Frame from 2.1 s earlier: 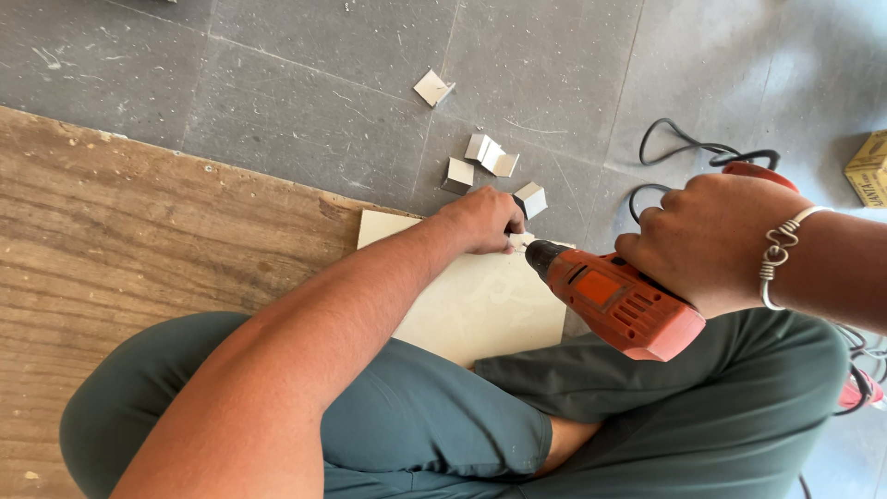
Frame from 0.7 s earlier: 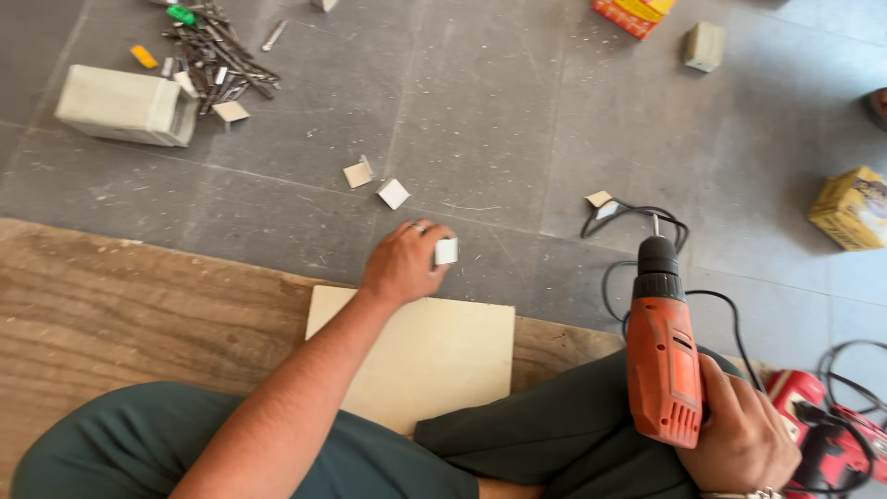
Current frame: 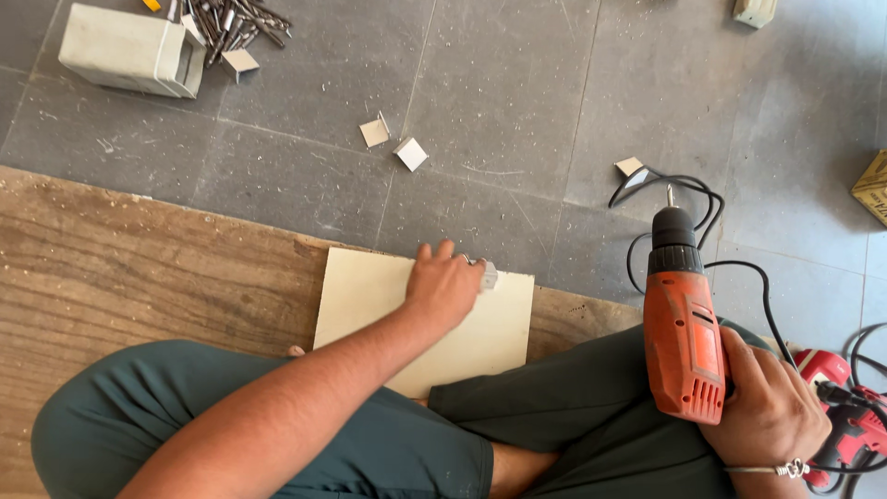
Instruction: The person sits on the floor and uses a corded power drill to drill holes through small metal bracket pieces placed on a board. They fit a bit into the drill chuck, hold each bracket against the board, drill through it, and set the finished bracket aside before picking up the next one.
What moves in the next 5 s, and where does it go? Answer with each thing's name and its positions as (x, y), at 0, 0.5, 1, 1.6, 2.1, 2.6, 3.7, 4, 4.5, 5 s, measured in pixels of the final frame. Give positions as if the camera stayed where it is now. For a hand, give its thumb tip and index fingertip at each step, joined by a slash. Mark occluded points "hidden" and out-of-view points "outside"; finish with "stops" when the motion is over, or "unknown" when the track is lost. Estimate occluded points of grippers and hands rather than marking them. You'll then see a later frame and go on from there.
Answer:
orange corded power drill: (682, 333) (638, 345) (593, 349) (634, 372) (656, 368) (624, 397) (633, 357) (612, 345) (629, 308) (635, 291)
small metal angle bracket: (486, 274) (490, 275) (494, 277) (548, 265) (540, 249) (510, 287) (499, 280) (502, 274) stops
left hand: (477, 289)/(480, 264) (486, 287)/(480, 269) (493, 290)/(487, 272) (509, 224)/(538, 195) (541, 273)/(543, 231) (498, 300)/(509, 278) (474, 273)/(498, 265) stops
right hand: (702, 354)/(721, 333) (661, 382)/(659, 325) (626, 387)/(611, 334) (694, 387)/(666, 337) (678, 399)/(678, 349) (657, 412)/(664, 369) (662, 397)/(659, 343) (643, 382)/(636, 326) (636, 356)/(643, 327) (636, 339)/(645, 325)

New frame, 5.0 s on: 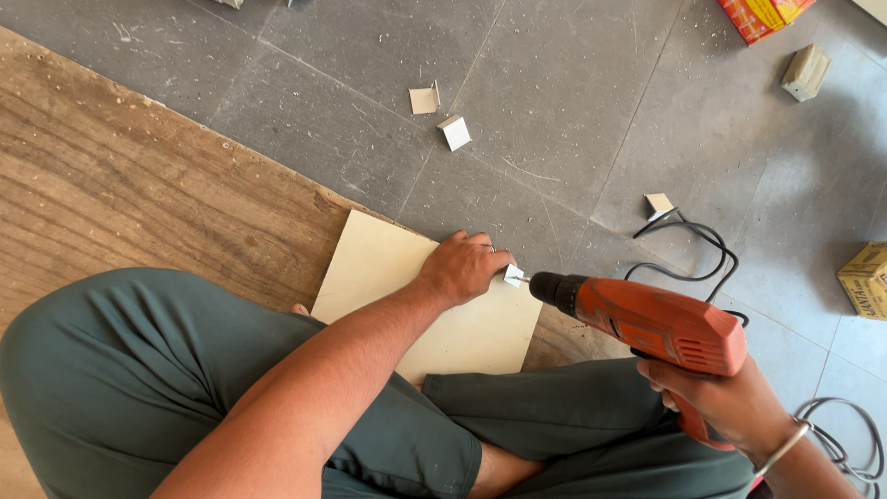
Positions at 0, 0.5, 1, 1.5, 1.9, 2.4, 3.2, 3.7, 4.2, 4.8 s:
orange corded power drill: (649, 322) (651, 316) (647, 317) (649, 317) (648, 315) (643, 314) (672, 374) (615, 365) (618, 333) (622, 325)
left hand: (492, 264)/(507, 268) (490, 264)/(505, 267) (492, 261)/(507, 263) (490, 265)/(506, 263) (491, 265)/(506, 263) (493, 267)/(507, 264) (482, 279)/(502, 271) (491, 294)/(508, 273) (483, 283)/(519, 275) (486, 285)/(524, 275)
right hand: (640, 367)/(649, 355) (640, 363)/(641, 347) (639, 368)/(644, 345) (642, 363)/(645, 347) (639, 361)/(644, 353) (638, 360)/(642, 342) (664, 422)/(676, 380) (624, 414)/(635, 379) (629, 384)/(648, 372) (647, 378)/(653, 352)

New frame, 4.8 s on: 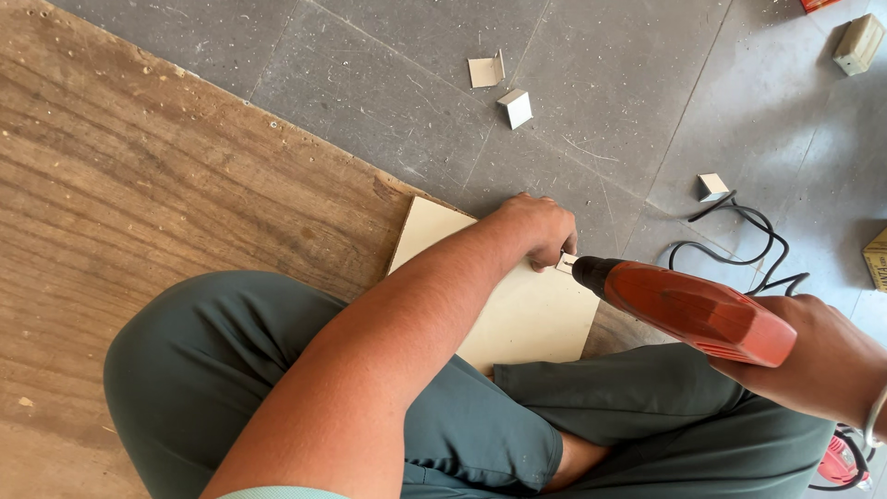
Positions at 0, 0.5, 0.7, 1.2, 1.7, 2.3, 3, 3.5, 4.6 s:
orange corded power drill: (683, 308) (686, 306) (684, 318) (671, 322) (669, 323) (676, 322) (681, 331) (679, 335) (683, 325)
left hand: (536, 267)/(571, 255) (538, 266)/(571, 253) (536, 264)/(570, 252) (536, 257)/(569, 252) (544, 246)/(567, 252) (555, 243)/(557, 244) stops
right hand: (712, 360)/(715, 334) (718, 358)/(710, 323) (736, 363)/(711, 324) (731, 358)/(707, 316) (706, 356)/(710, 319) (710, 339)/(714, 304) (709, 345)/(712, 304) (699, 372)/(711, 303) (726, 323)/(725, 293)

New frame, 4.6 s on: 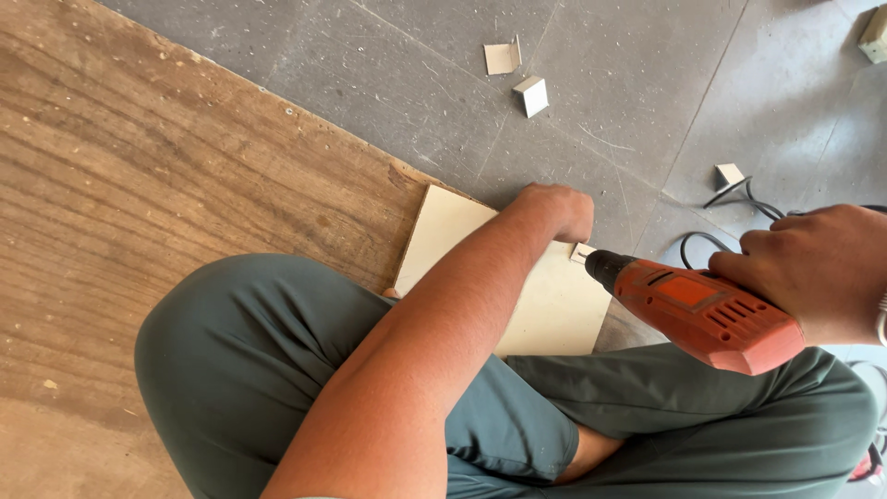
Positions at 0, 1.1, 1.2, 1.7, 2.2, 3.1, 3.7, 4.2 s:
orange corded power drill: (696, 312) (730, 351) (720, 354) (706, 349) (693, 310) (683, 300) (682, 322) (689, 314)
left hand: (568, 231)/(568, 233) (565, 245)/(555, 235) (565, 245)/(556, 236) (556, 243)/(547, 234) (557, 247)/(564, 239) (550, 245)/(577, 241) (563, 239)/(572, 243) (568, 238)/(563, 240)
right hand: (741, 309)/(740, 280) (752, 384)/(763, 337) (733, 389)/(752, 343) (716, 385)/(735, 333) (706, 360)/(714, 324) (735, 335)/(722, 306) (731, 330)/(730, 305) (725, 328)/(736, 291)

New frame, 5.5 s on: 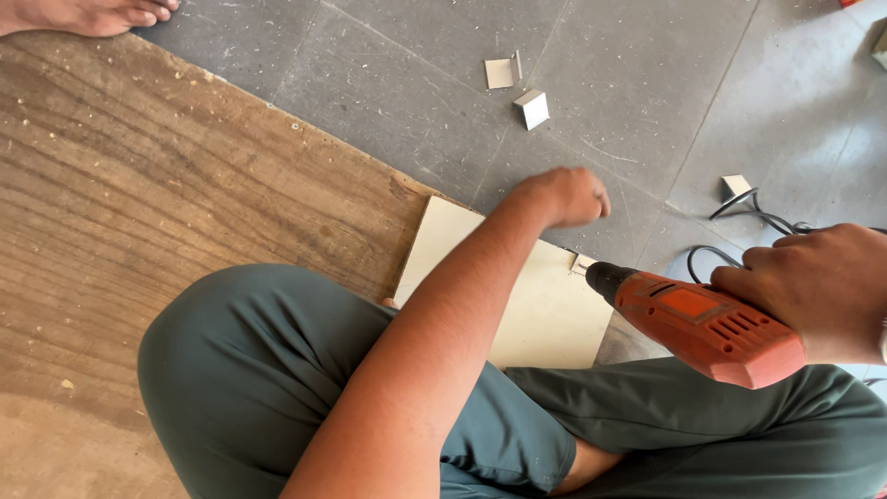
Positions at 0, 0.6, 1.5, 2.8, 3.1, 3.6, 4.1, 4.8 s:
orange corded power drill: (697, 324) (698, 323) (701, 322) (695, 325) (693, 328) (697, 328) (701, 330) (722, 334)
left hand: (584, 209)/(604, 216) (422, 98)/(446, 97) (450, 92)/(479, 80) (475, 121)/(512, 124) (472, 126)/(510, 126) (472, 125)/(512, 125) (477, 128)/(511, 130) (502, 165)/(523, 168)
right hand: (737, 322)/(739, 297) (740, 321)/(741, 290) (738, 316)/(735, 283) (734, 309)/(732, 283) (748, 308)/(737, 288) (737, 309)/(729, 282) (739, 311)/(734, 283) (752, 341)/(743, 305)

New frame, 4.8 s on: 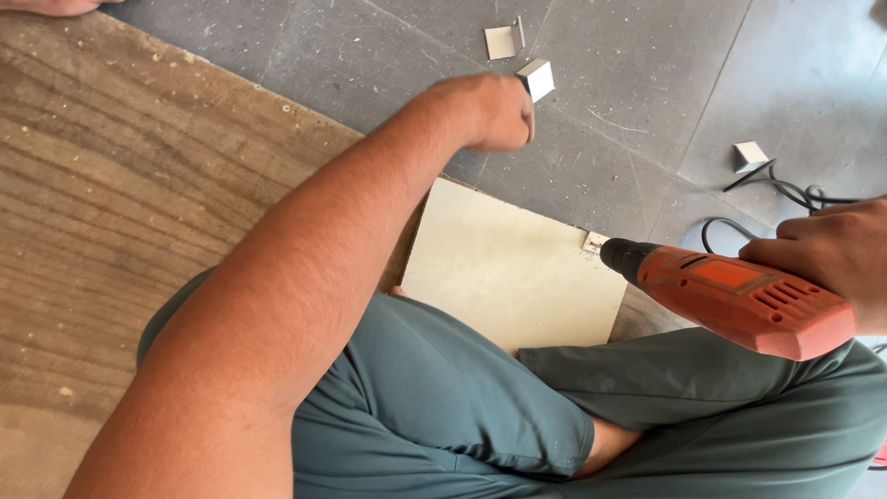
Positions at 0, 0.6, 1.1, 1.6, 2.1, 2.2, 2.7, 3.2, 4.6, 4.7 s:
orange corded power drill: (732, 298) (724, 295) (741, 340) (700, 336) (706, 320) (707, 319) (712, 316) (718, 312) (786, 283) (785, 289)
small metal angle bracket: (595, 243) (596, 241) (597, 245) (596, 247) (597, 245) (597, 243) (597, 243) (596, 243) (669, 183) (672, 161)
left hand: (504, 133)/(525, 136) (569, 247)/(590, 221) (567, 260)/(581, 239) (556, 250)/(585, 237) (550, 250)/(594, 239) (554, 251)/(596, 241) (555, 253)/(596, 240) (556, 250)/(595, 241) (560, 117)/(608, 25) (586, 161)/(634, 77)
right hand: (763, 303)/(753, 267) (751, 350)/(749, 324) (767, 380)/(757, 328) (731, 377)/(723, 336) (755, 336)/(746, 299) (748, 332)/(747, 294) (752, 321)/(759, 286) (751, 318)/(761, 269) (827, 311)/(813, 250) (809, 338)/(811, 281)

